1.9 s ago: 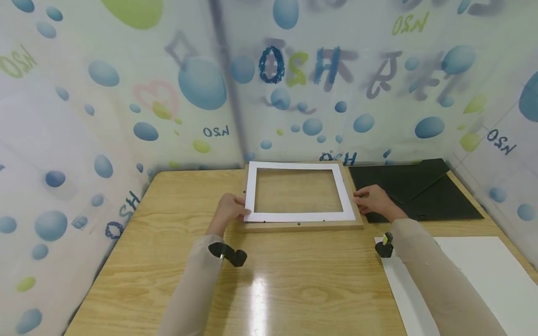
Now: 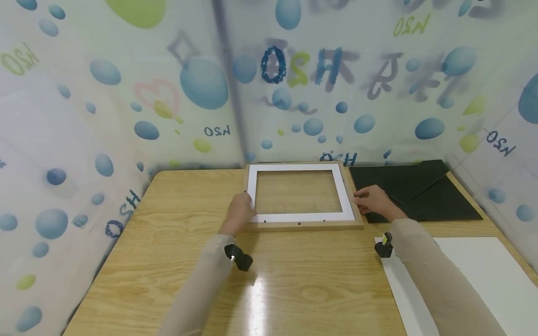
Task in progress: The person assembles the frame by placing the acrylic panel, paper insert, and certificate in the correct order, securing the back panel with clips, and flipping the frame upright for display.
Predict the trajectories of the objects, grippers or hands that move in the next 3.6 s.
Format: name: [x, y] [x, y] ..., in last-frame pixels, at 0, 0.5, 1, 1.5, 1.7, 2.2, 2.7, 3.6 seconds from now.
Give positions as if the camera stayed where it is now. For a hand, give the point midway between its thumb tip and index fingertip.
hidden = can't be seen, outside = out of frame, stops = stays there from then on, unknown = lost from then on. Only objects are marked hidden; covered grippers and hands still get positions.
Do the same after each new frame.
left hand: [247, 210] [250, 202] [248, 184] [250, 183] [249, 186] [248, 188] [237, 188] [236, 209]
right hand: [350, 198] [349, 198] [349, 198] [350, 198] [349, 198] [349, 198] [353, 197] [429, 215]

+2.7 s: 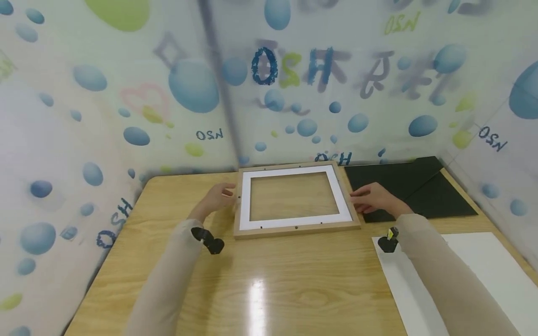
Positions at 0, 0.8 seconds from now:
left hand: [231, 192] [231, 213]
right hand: [349, 197] [424, 213]

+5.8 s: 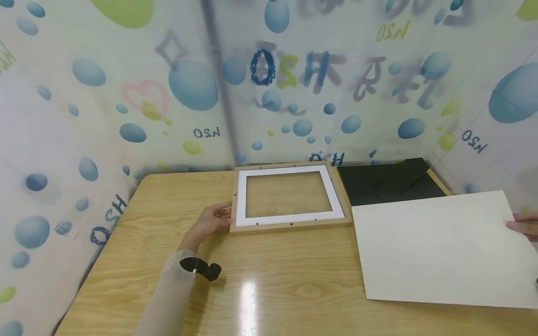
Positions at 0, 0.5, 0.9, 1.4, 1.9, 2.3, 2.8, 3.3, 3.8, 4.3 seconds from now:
white paper sheet: hidden [408, 227] [381, 220] [343, 202] [316, 196] [298, 192] [289, 190] stops

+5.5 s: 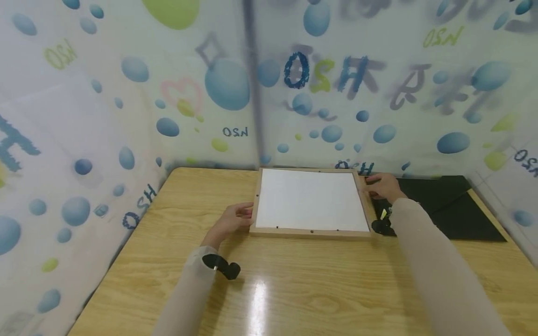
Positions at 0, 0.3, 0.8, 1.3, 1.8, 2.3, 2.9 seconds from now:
right hand: [362, 185] [379, 186] [416, 195] [445, 209] [470, 219] [475, 224] [472, 223]

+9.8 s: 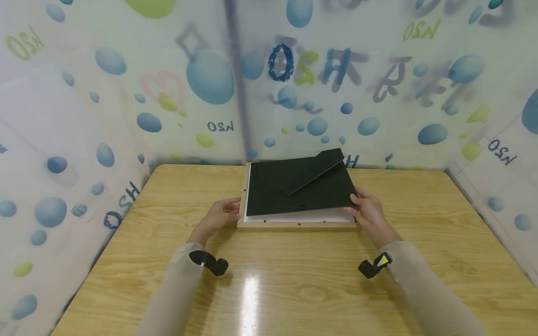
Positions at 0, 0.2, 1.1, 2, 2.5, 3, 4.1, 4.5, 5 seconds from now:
black back panel with stand: [298, 185] [298, 185] [297, 189] [296, 190] [297, 190] [297, 191] [297, 191] [297, 192] [301, 210]
wooden picture frame: [298, 194] [298, 194] [298, 194] [298, 194] [298, 194] [298, 194] [298, 194] [298, 196] [302, 213]
left hand: [236, 207] [236, 206] [236, 207] [235, 206] [235, 206] [235, 206] [235, 206] [235, 207] [233, 227]
right hand: [349, 190] [348, 190] [346, 196] [343, 200] [342, 201] [341, 203] [345, 198] [347, 199] [354, 219]

